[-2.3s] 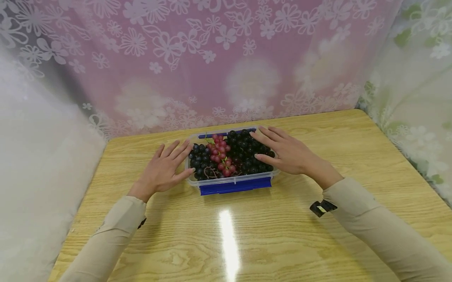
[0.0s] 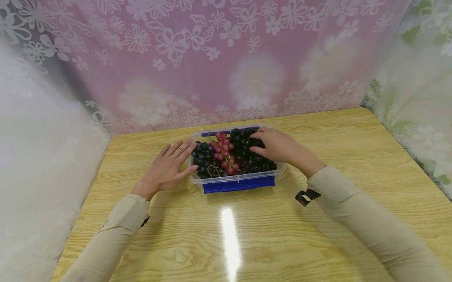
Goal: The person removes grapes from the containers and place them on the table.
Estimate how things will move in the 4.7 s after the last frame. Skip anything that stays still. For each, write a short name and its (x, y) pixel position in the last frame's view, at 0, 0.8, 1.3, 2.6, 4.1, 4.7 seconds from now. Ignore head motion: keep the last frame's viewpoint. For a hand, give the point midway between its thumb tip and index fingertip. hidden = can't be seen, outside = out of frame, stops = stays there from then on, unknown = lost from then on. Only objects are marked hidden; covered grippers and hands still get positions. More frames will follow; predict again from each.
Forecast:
large bunch of black grapes: (254, 152) (254, 152) (255, 151) (255, 150) (277, 123) (302, 129)
right hand: (255, 144) (258, 142) (258, 141) (260, 140) (288, 106) (311, 110)

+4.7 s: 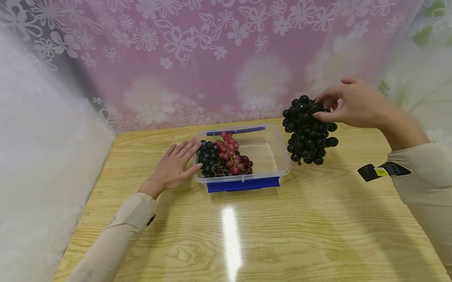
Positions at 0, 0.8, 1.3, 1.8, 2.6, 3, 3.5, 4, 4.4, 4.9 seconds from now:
large bunch of black grapes: (309, 130) (300, 146) (299, 149) (300, 149) (302, 150) (300, 154) stops
right hand: (318, 111) (310, 129) (308, 134) (305, 135) (304, 138) (303, 140) (300, 140) (306, 137) (303, 134) (289, 135)

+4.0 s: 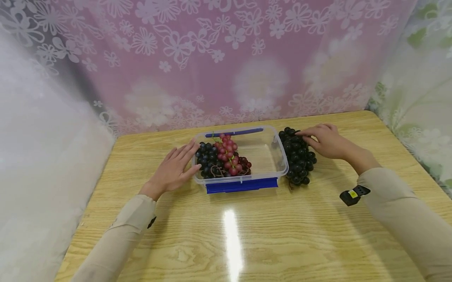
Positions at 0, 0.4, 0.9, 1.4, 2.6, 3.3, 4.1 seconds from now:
right hand: (303, 138) (300, 135) (287, 135) (265, 139) (233, 147) stops

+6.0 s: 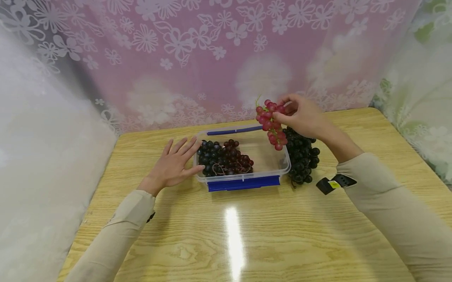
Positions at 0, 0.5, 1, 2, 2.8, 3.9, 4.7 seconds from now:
bunch of pink-red grapes: (272, 123) (313, 121) (334, 136) (321, 154) stops
right hand: (279, 112) (323, 110) (343, 125) (327, 146) (329, 147) (326, 135) (300, 129)

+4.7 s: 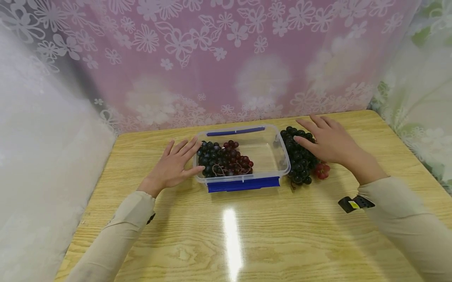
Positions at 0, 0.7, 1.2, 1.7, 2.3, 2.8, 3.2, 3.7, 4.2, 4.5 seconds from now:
right hand: (300, 130) (264, 133) (244, 143) (236, 149) stops

